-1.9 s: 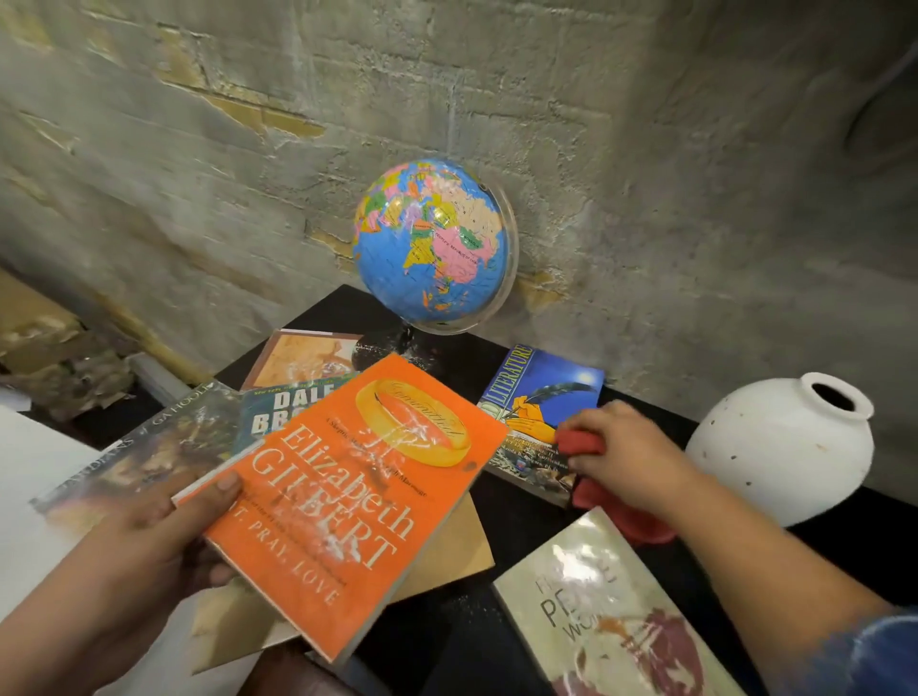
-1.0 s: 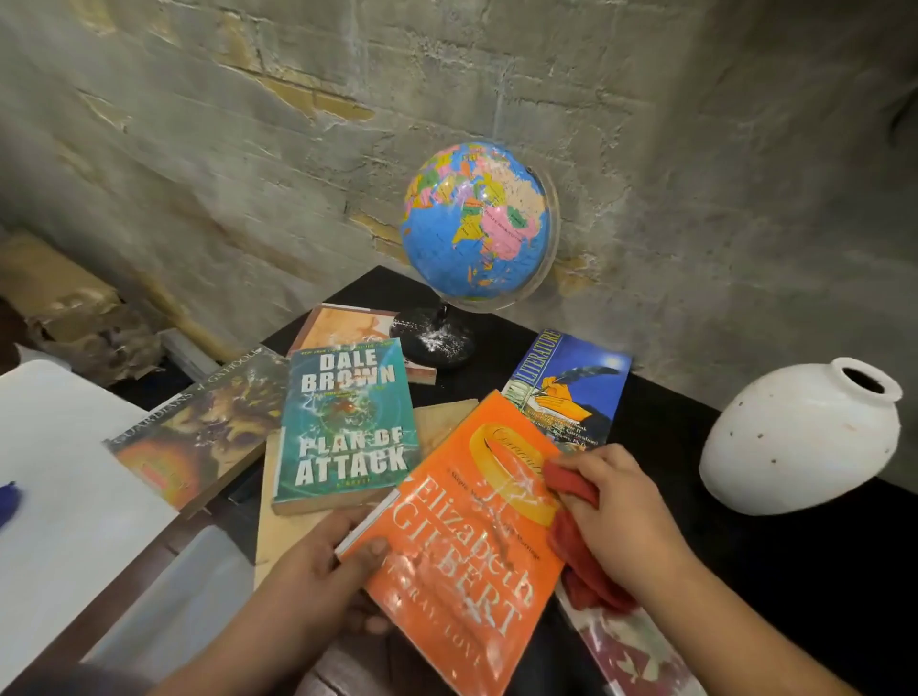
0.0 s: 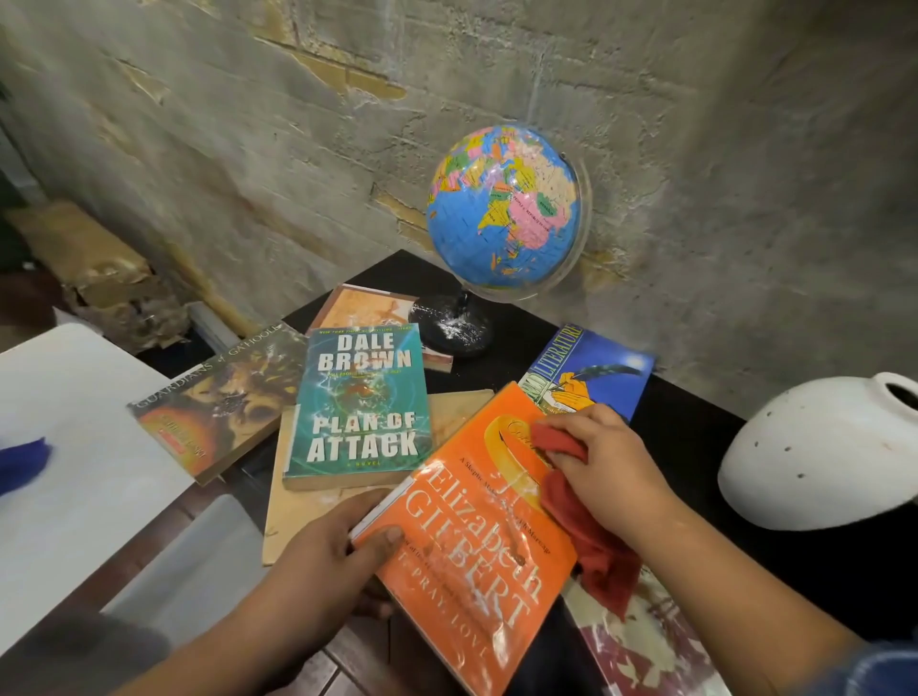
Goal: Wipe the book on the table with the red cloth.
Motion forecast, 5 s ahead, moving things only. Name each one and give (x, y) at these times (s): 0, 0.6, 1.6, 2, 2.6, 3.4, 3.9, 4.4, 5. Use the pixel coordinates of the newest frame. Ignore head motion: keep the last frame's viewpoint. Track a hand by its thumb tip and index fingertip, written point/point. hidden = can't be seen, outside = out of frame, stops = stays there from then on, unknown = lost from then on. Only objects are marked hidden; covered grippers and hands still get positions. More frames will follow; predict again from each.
red cloth: (585, 524) (575, 503) (584, 576) (609, 547) (558, 589) (556, 564) (550, 556) (538, 554) (521, 529)
left hand: (394, 523)/(407, 495) (394, 525)/(405, 499) (400, 528)/(407, 503) (399, 521)/(407, 491) (398, 528)/(402, 502) (400, 528)/(406, 502) (403, 532)/(407, 503) (402, 533)/(408, 502) (404, 539)/(410, 507)
right hand: (541, 450)/(526, 420) (524, 445)/(502, 415) (563, 527)/(541, 490) (596, 501)/(592, 450) (535, 542)/(511, 508) (526, 502)/(497, 469) (511, 490)/(485, 462) (492, 496)/(456, 468) (475, 470)/(443, 443)

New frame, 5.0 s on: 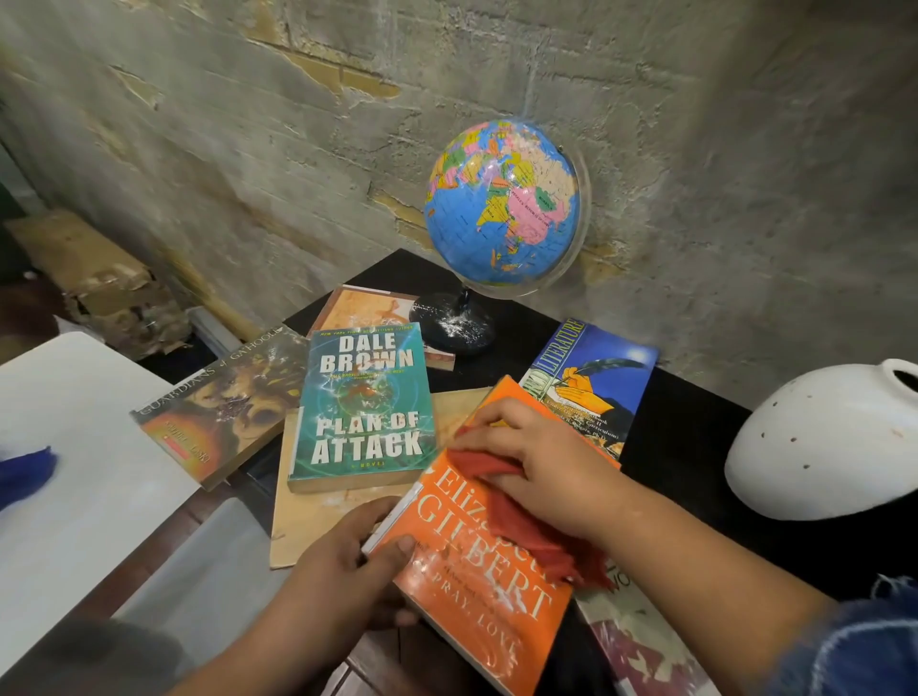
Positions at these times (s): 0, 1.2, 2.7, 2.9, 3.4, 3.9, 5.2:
orange Elizabeth Gilbert book: (488, 528) (446, 461) (450, 456) (450, 458) (454, 460) stops
red cloth: (528, 525) (541, 559) (519, 583) (510, 600) (541, 547) (534, 556) (514, 545)
left hand: (411, 539)/(416, 507) (389, 521)/(392, 471) (394, 520)/(396, 474) (393, 521)/(395, 476) (408, 530)/(399, 476) (397, 520)/(398, 475) (404, 531)/(400, 472)
right hand: (480, 468)/(447, 441) (499, 510)/(479, 474) (497, 532)/(462, 491) (485, 569)/(442, 538) (513, 490)/(488, 452) (508, 507)/(470, 475) (483, 489)/(453, 453)

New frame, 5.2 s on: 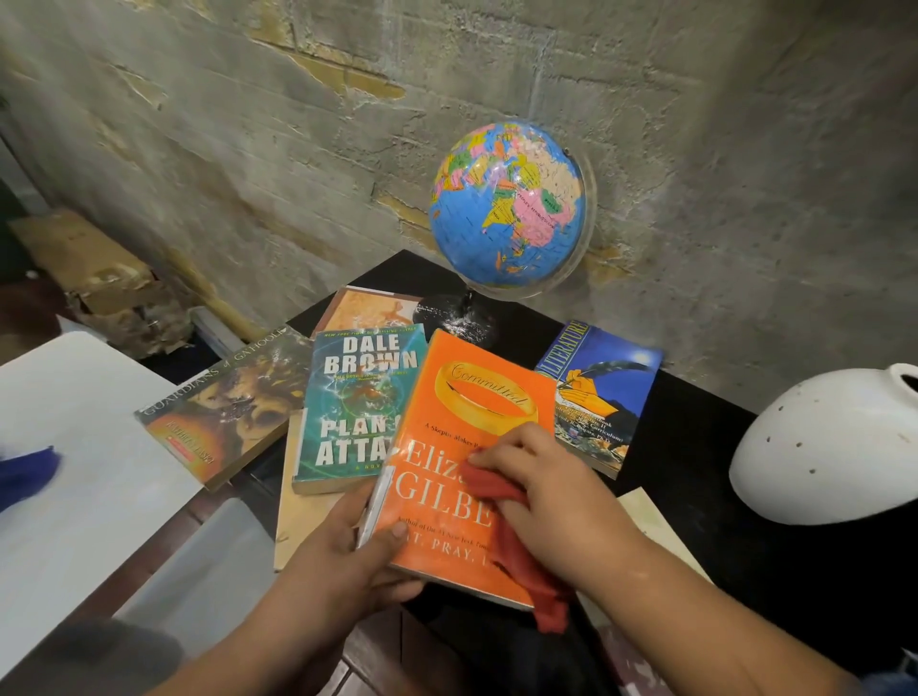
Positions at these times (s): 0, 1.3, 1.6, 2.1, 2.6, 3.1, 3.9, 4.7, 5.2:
orange Elizabeth Gilbert book: (459, 466) (468, 468) (465, 466) (471, 453) (476, 461) (489, 488) (527, 451) (492, 433) (513, 493)
red cloth: (519, 548) (563, 566) (524, 570) (500, 597) (493, 550) (548, 450) (477, 449) (564, 534) (608, 438)
left hand: (410, 534)/(405, 474) (410, 526)/(411, 483) (431, 575)/(425, 485) (433, 573)/(429, 484) (432, 565)/(425, 483) (423, 545)/(425, 470) (428, 488)/(438, 429) (405, 484)/(412, 438) (439, 520)/(436, 459)
right hand: (488, 492)/(458, 455) (535, 515)/(501, 485) (494, 506)/(448, 472) (453, 533)/(407, 499) (444, 476)/(400, 443) (534, 382)/(512, 341) (479, 446)/(434, 398) (549, 489)/(502, 444) (591, 359)/(551, 314)

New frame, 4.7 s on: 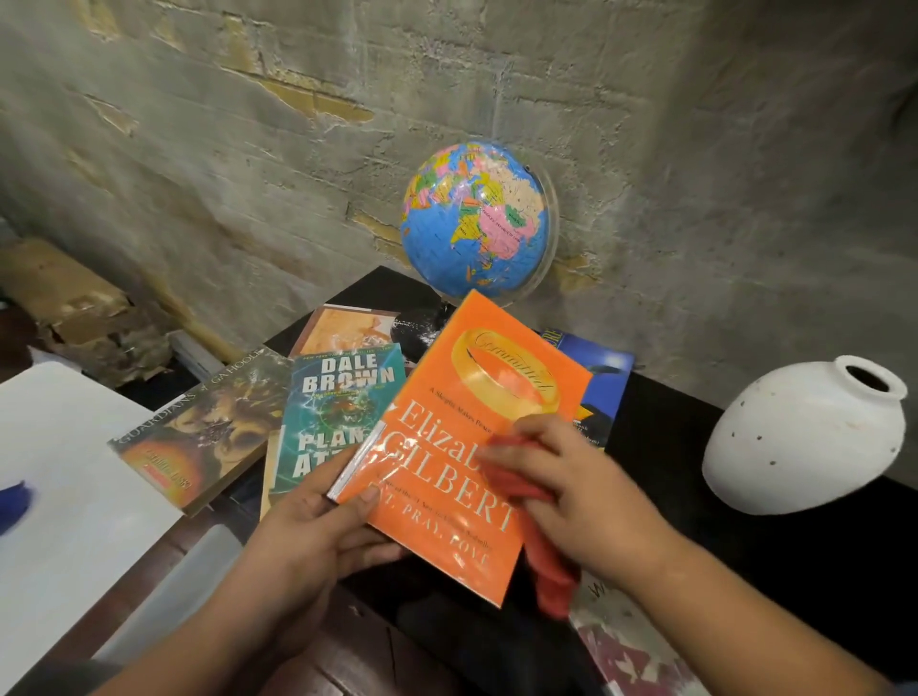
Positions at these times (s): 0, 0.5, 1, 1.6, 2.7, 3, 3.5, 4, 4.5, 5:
orange Elizabeth Gilbert book: (466, 442) (487, 499) (468, 451) (561, 406) (567, 383) (566, 385) (568, 385) (571, 391) stops
red cloth: (539, 537) (577, 440) (524, 574) (671, 586) (630, 527) (625, 534) (619, 530) (628, 532) (640, 550) (634, 548)
left hand: (381, 497)/(388, 451) (414, 530)/(411, 471) (384, 497)/(391, 450) (508, 405)/(506, 409) (509, 376)/(489, 382) (505, 379)/(486, 387) (508, 388)/(494, 384) (494, 405)/(488, 401) (489, 412)/(478, 415) (487, 414)/(473, 417)
right hand: (524, 493)/(476, 452) (558, 365)/(517, 323) (491, 546)/(448, 515) (623, 501)/(605, 434) (606, 460)/(599, 436) (602, 474)/(596, 442) (603, 458)/(596, 430) (602, 468)/(605, 423) (612, 483)/(599, 442) (610, 479)/(599, 442)

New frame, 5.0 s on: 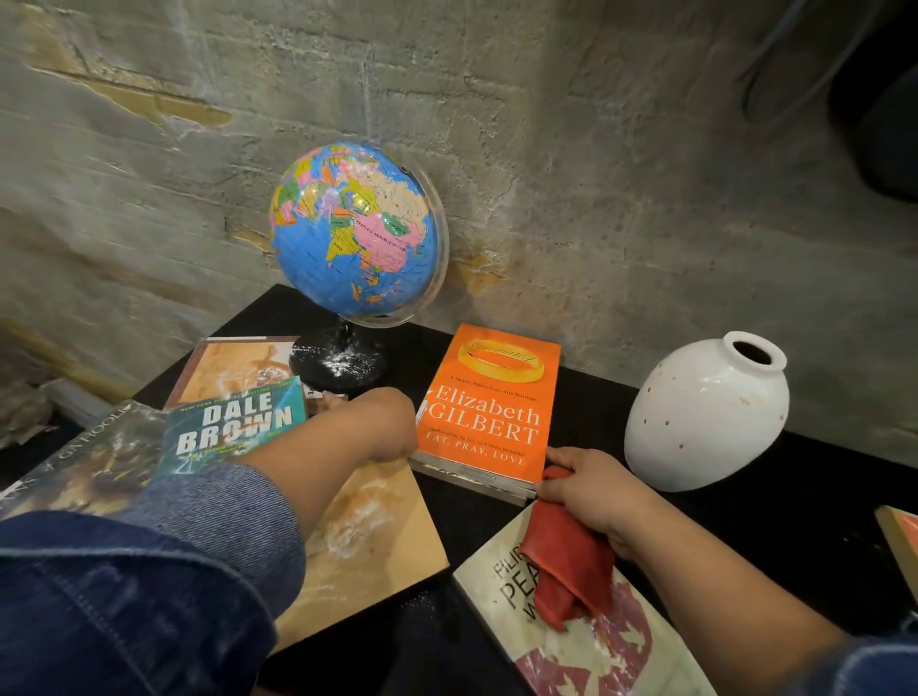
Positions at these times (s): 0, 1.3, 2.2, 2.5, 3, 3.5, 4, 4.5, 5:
red cloth: (565, 557) (406, 607) (458, 585) (477, 601) (440, 579) (431, 575) (430, 564) (413, 558) (407, 557)
teal Dale Brown book: (232, 429) (238, 482) (110, 454) stops
plain tan book: (353, 542) (353, 542) (353, 542) (294, 550) (298, 581) stops
left hand: (404, 438)/(389, 444) (169, 529)/(150, 559) outside (136, 600)/(147, 627) (156, 670)/(117, 566) (165, 660)/(126, 560) (165, 657)/(126, 559) stops
right hand: (534, 489)/(521, 450) (355, 546)/(324, 509) (427, 525)/(403, 504) (434, 546)/(411, 520) (398, 521)/(383, 490) (390, 511)/(372, 484) (389, 494)/(365, 482) (361, 494)/(340, 478) (350, 503)/(326, 486)

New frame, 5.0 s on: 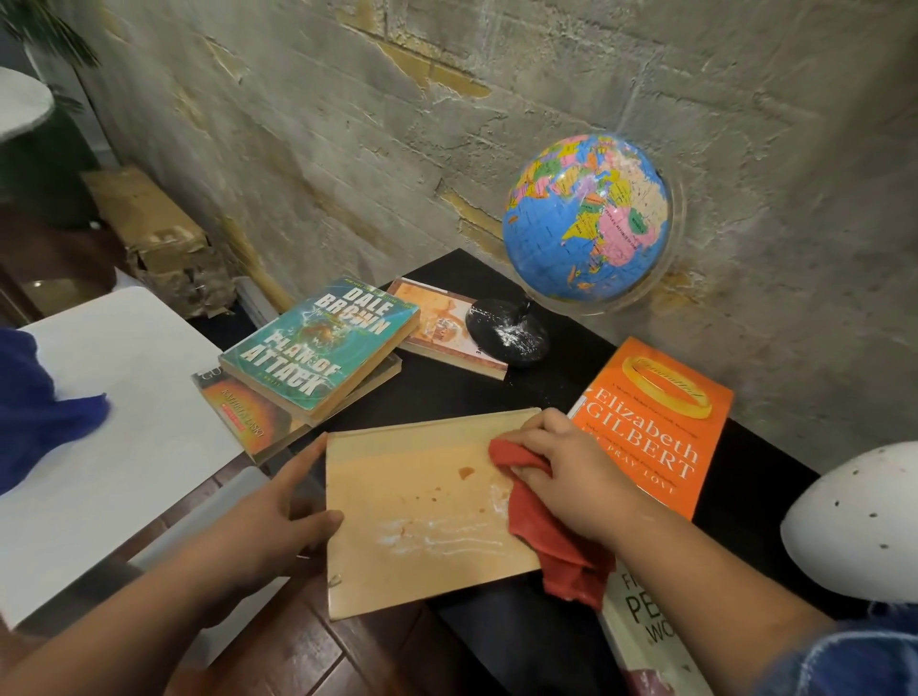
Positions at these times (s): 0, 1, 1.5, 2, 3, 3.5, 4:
red cloth: (548, 528) (557, 567) (552, 569) (529, 569) (479, 608) (449, 624) (494, 585)
plain tan book: (438, 508) (444, 506) (453, 522) (378, 499) (363, 487) stops
left hand: (347, 514)/(329, 427) (351, 516)/(332, 419) (346, 512)/(325, 422) (347, 518)/(353, 410) (341, 514)/(360, 420) stops
right hand: (509, 460)/(490, 437) (543, 495)/(533, 466) (543, 497)/(540, 462) (529, 506)/(524, 477) (491, 534)/(490, 506) (465, 551)/(466, 523) (503, 510)/(504, 479)

